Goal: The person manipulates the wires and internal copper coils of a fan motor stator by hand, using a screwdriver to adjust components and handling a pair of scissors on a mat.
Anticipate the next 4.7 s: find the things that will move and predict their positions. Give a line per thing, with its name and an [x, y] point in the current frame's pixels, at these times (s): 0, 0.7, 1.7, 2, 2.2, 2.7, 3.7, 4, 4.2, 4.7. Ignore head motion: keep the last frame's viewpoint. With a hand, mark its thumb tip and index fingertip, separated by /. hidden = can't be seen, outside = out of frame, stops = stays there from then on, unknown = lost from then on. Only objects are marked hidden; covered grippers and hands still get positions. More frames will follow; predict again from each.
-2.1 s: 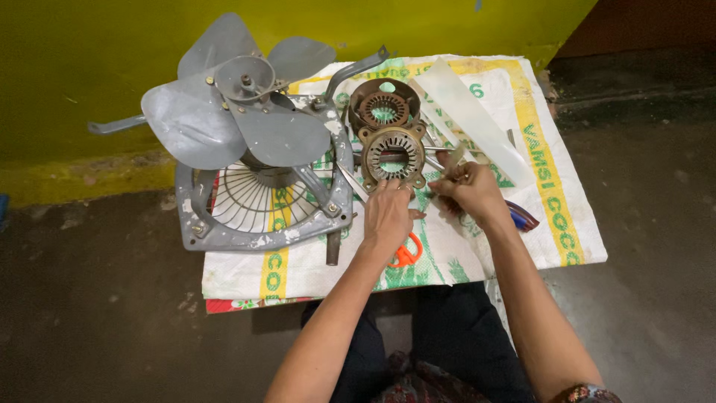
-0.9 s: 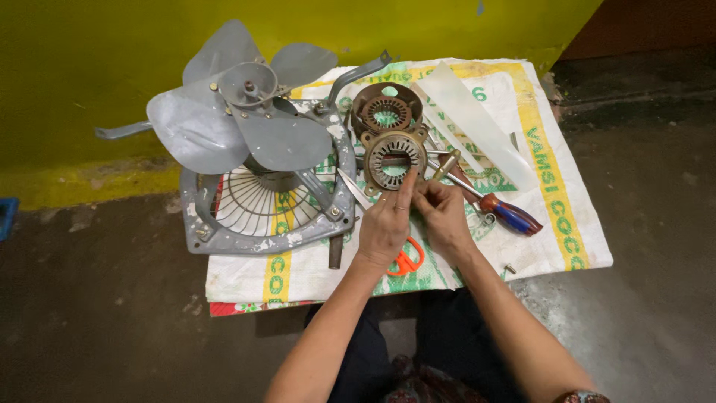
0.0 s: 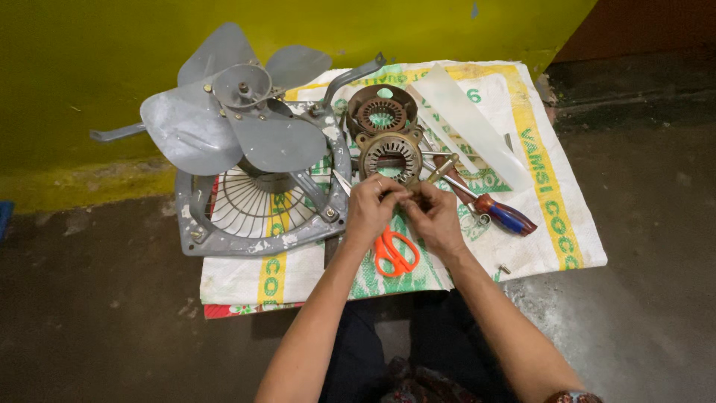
motor stator with white slot liners: [389, 161] [389, 161] [389, 161] [389, 161] [389, 161] [389, 161] [400, 165] stops
left hand: [402, 192]/[403, 188] [396, 189]/[396, 189] [399, 196]/[398, 194] [397, 192]/[399, 193] [400, 193]/[401, 193] [404, 190]/[405, 191] [416, 139]/[397, 141] [414, 149]/[405, 143] [413, 157]/[406, 154] [419, 151]/[399, 139]

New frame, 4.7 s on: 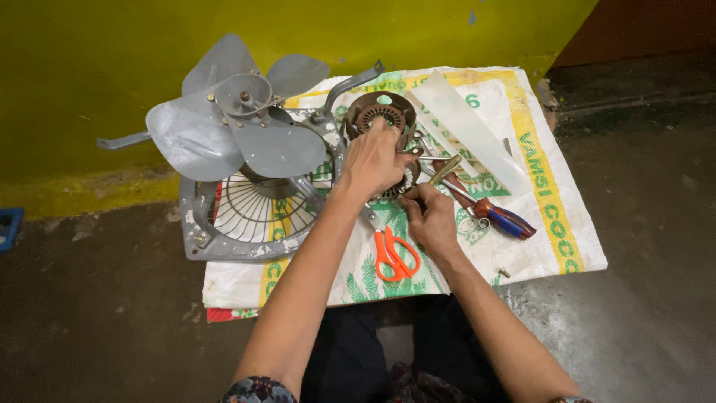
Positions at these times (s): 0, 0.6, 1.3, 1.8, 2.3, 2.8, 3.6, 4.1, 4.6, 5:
left hand: [412, 156]/[394, 145] [406, 156]/[395, 154] [413, 167]/[403, 158] [413, 167]/[404, 156] [411, 167]/[404, 159] [414, 166]/[404, 155] [414, 166]/[405, 155] [414, 168]/[406, 157] [414, 166]/[401, 166] [414, 166]/[398, 166]

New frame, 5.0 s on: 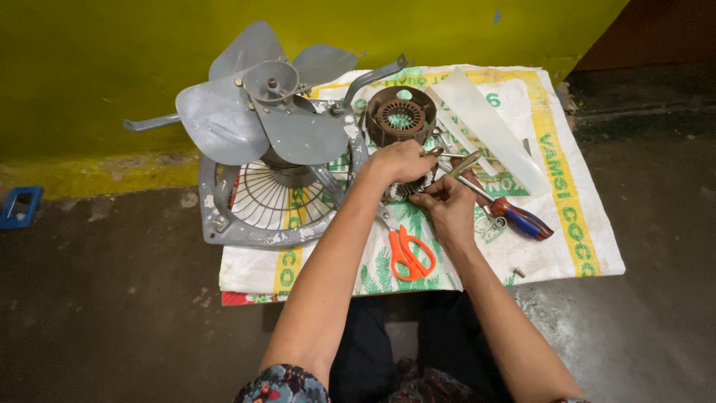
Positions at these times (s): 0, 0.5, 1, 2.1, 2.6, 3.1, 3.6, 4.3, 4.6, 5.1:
motor stator with white slot liners: [411, 176] [412, 174] [413, 150] [416, 154] [409, 155] stops
slim tool with olive-brown handle: [462, 167] [467, 165] [469, 165] [470, 166] [470, 165] [472, 163] [472, 166] [480, 169] [473, 168] [472, 164]
left hand: [434, 160]/[416, 159] [442, 166]/[417, 158] [430, 141]/[420, 129] [437, 147]/[419, 132] [421, 125]/[405, 137] [394, 132]/[395, 129] [396, 131]/[395, 127] [410, 159]/[403, 142] [418, 181]/[421, 179] [419, 181]/[421, 182]
right hand: [416, 197]/[425, 196] [421, 198]/[431, 191] [419, 198]/[433, 183] [420, 197]/[432, 183] [419, 197]/[432, 185] [418, 198]/[430, 183] [412, 198]/[428, 186] [437, 186]/[440, 189] [420, 187]/[422, 186] [423, 186]/[423, 186]

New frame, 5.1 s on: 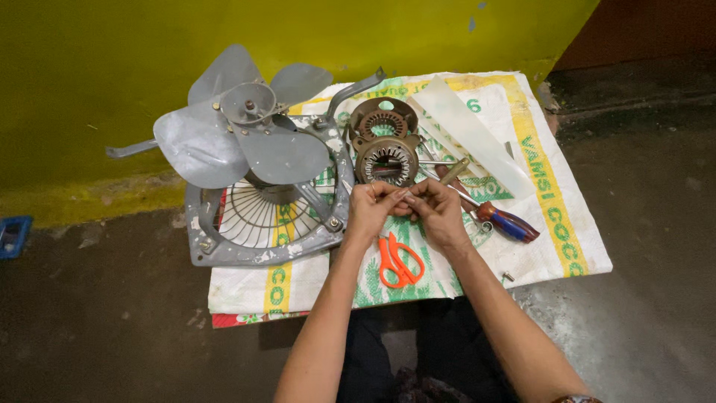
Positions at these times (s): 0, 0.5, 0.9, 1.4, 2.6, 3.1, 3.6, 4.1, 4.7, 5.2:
orange-handled scissors: [392, 251] [404, 261] [377, 222] [339, 167] [332, 172] stops
left hand: [402, 191]/[405, 192] [396, 222]/[378, 208] [389, 214]/[386, 189] [362, 181]/[365, 165] [405, 205]/[404, 207] [397, 199]/[401, 204] [401, 204]/[403, 202] [401, 202]/[402, 203] [403, 202]/[400, 205] [399, 202]/[395, 206]

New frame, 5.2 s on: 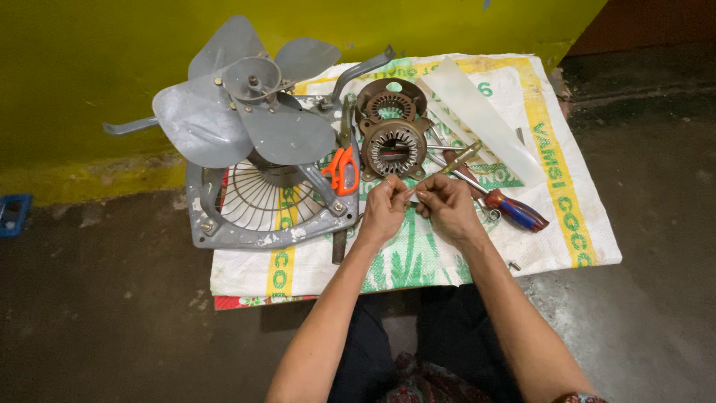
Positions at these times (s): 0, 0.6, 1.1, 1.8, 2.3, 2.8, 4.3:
right hand: [418, 192]/[415, 192] [420, 191]/[415, 187] [408, 202]/[408, 202] [415, 195]/[413, 198] [409, 195]/[414, 201] [407, 196]/[416, 202] [433, 188]/[439, 186]

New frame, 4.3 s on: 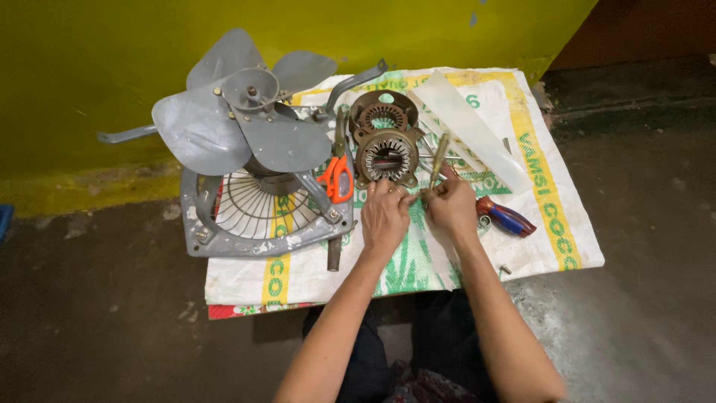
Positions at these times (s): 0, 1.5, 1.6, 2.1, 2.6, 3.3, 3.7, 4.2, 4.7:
slim tool with olive-brown handle: [439, 160] [453, 171] [450, 171] [452, 167] [448, 165] [448, 167] [446, 169] stops
left hand: [409, 197]/[406, 196] [409, 225]/[411, 198] [408, 221]/[411, 202] [406, 223]/[412, 206] [408, 224]/[411, 213] stops
right hand: [426, 192]/[432, 191] [422, 195]/[430, 174] [420, 197]/[425, 185] [420, 194]/[428, 176] [417, 195]/[426, 182] [417, 197]/[427, 185] [417, 197]/[424, 182] [416, 198]/[426, 177] [416, 194]/[423, 174]

